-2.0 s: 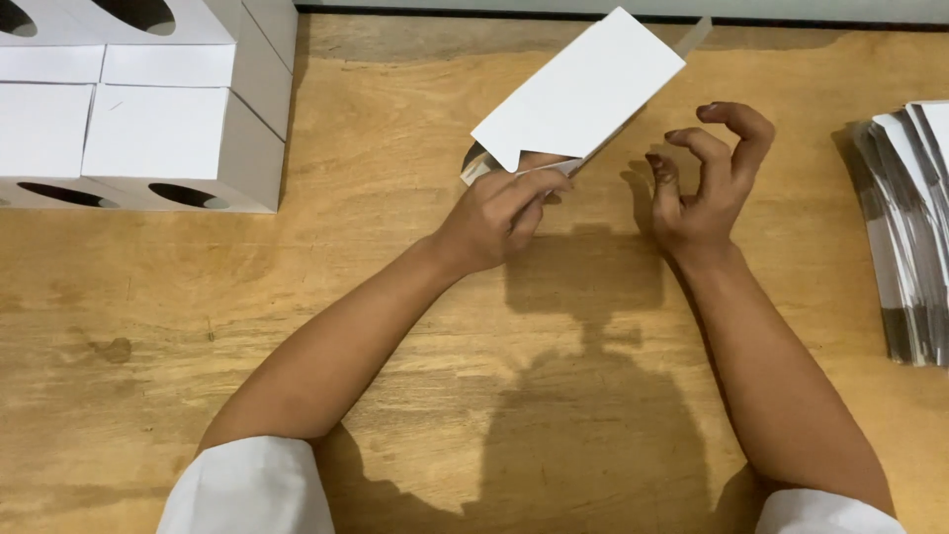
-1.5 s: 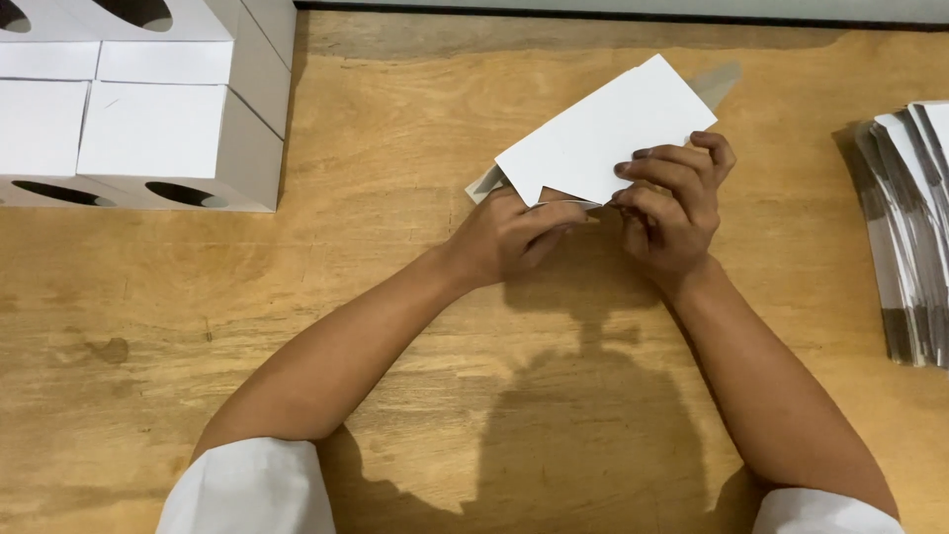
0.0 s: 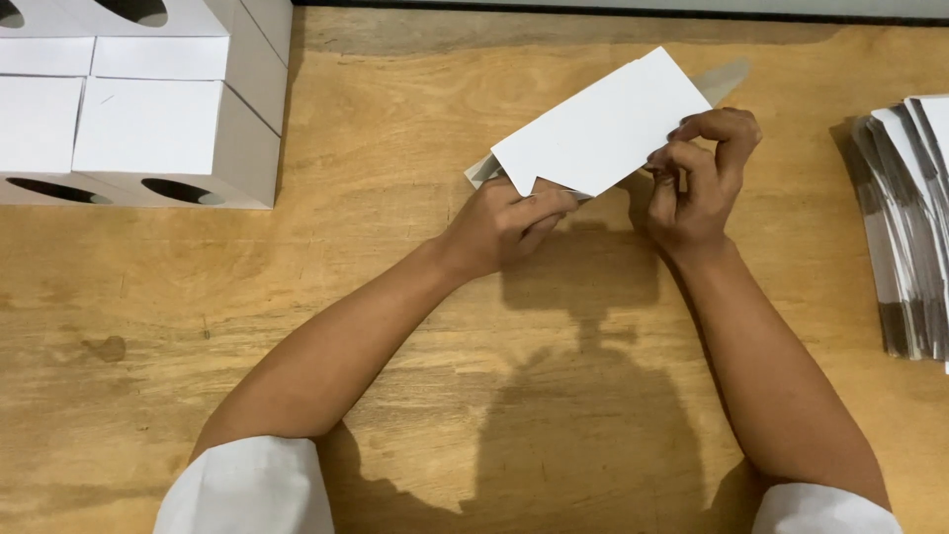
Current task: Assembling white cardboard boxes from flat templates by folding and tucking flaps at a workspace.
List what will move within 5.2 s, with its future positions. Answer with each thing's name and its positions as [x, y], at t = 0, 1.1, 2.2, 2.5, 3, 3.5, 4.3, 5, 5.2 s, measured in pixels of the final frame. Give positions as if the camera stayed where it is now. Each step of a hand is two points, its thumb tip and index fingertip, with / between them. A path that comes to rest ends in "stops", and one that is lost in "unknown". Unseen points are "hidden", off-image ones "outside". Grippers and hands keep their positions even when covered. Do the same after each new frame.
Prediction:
white cardboard box: [603, 126] [575, 122] [567, 128] [567, 131] [565, 128] [566, 127] [572, 130] [627, 101] [599, 108]
left hand: [559, 210]/[574, 208] [540, 194]/[569, 171] [564, 204]/[569, 183] [564, 204]/[573, 189] [563, 201]/[570, 186] [564, 203]/[570, 186] [566, 217]/[564, 184] [547, 195]/[582, 187] [557, 213]/[539, 144]
right hand: [659, 143]/[656, 161] [643, 151]/[647, 156] [643, 146]/[647, 162] [652, 137]/[651, 164] [628, 155]/[630, 172] [620, 159]/[617, 177] [603, 168]/[604, 186] [686, 142]/[719, 82] [656, 139]/[701, 99]

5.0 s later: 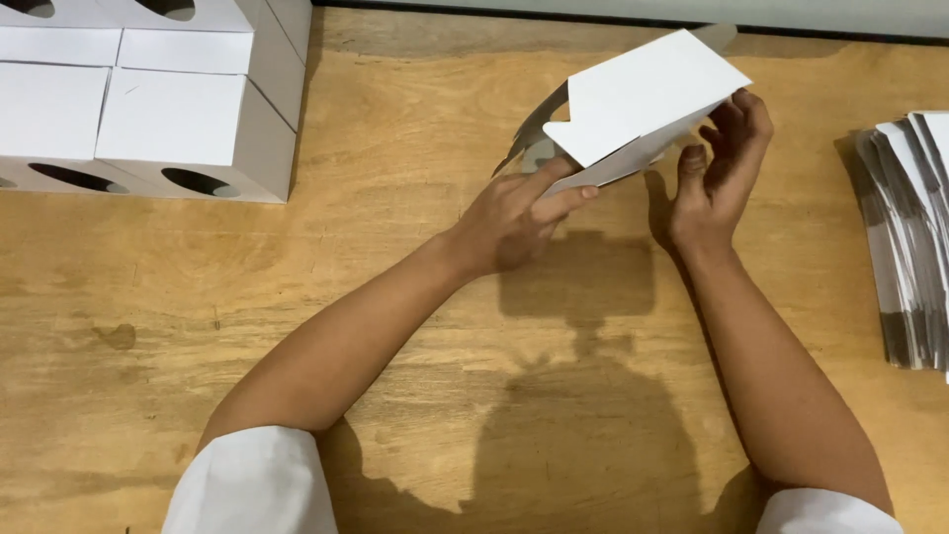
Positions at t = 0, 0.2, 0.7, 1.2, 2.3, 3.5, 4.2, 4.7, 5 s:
white cardboard box: [641, 107] [613, 112] [625, 134] [631, 136] [603, 120] [616, 131] [604, 130] [590, 128] [588, 132]
left hand: [557, 197]/[593, 190] [568, 215]/[554, 145] [579, 220]/[598, 175] [584, 222]/[609, 189] [568, 231]/[593, 181] [561, 173]/[578, 163] [565, 182]/[588, 166] [559, 164]/[489, 92] [536, 150]/[464, 77]
right hand: [698, 147]/[732, 90] [667, 145]/[712, 107] [640, 169]/[640, 153] [622, 186]/[625, 178] [568, 234]/[654, 119] [644, 178]/[670, 113] [608, 189]/[636, 117] [593, 200]/[613, 147] [592, 218]/[617, 179]

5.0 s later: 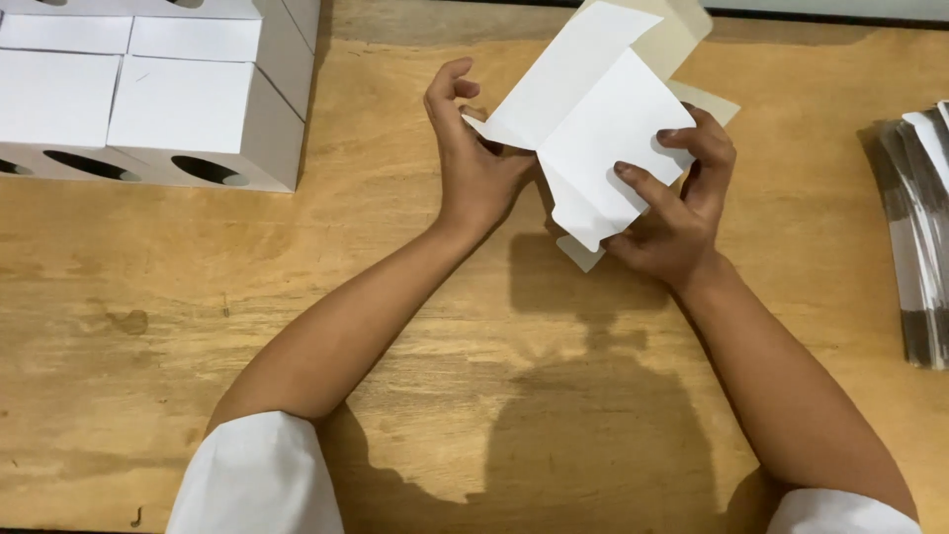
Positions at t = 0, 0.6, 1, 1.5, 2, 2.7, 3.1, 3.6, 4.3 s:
white cardboard box: [596, 122] [622, 120] [600, 134] [577, 126] [591, 88] [617, 88] [580, 97] stops
left hand: [544, 140]/[471, 66] [567, 196]/[558, 94] [556, 149]/[551, 120] [527, 119]/[507, 96] [556, 141]/[511, 97] [580, 181]/[556, 136] [569, 177]/[568, 118] [566, 186]/[598, 112] [550, 188]/[608, 108]
right hand: [599, 210]/[625, 169] [639, 182]/[659, 132] [603, 202]/[624, 160] [696, 176]/[661, 116] [591, 192]/[592, 170] [620, 173]/[617, 186] [597, 175]/[598, 178] [599, 189]/[595, 190] [592, 180]/[598, 183]

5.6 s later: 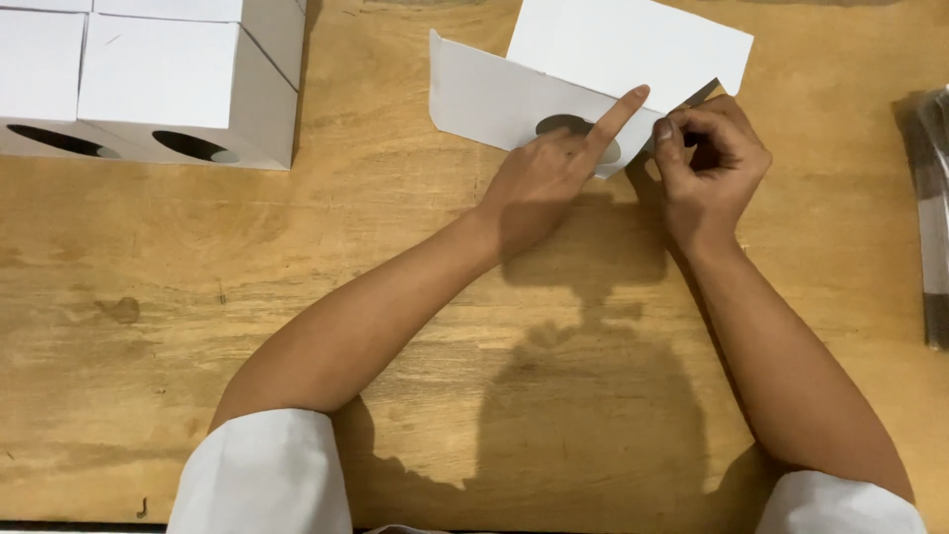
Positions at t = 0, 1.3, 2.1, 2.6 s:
white cardboard box: [593, 77] [576, 77] [605, 81] [616, 114]
left hand: [593, 170]/[638, 97] [625, 161]/[594, 49] [627, 170]/[605, 56] [592, 170]/[564, 80]
right hand: [661, 117]/[661, 130] [617, 163]/[620, 154] [600, 172]/[601, 134] [606, 180]/[629, 166]

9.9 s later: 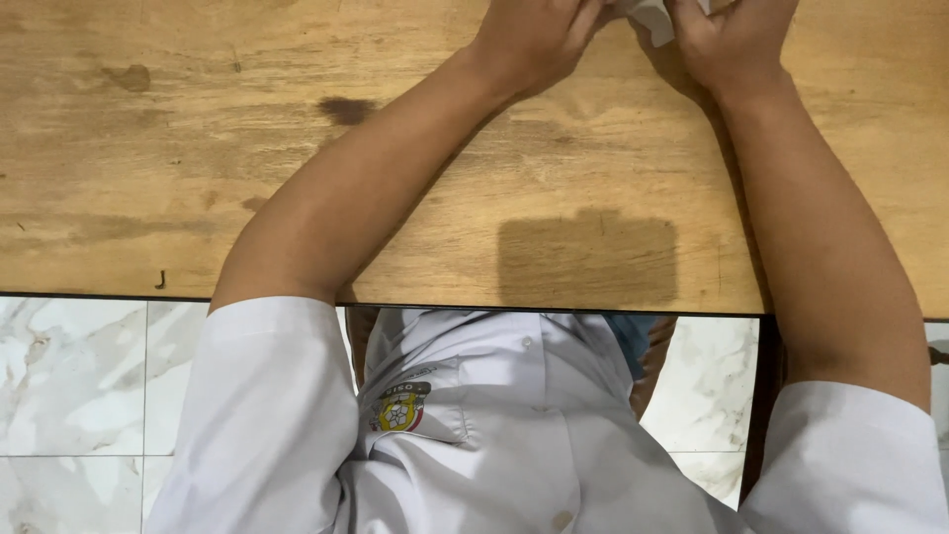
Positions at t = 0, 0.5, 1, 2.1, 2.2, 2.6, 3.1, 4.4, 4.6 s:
white cardboard box: hidden hidden outside outside [573, 3] [581, 9] [578, 12] stops

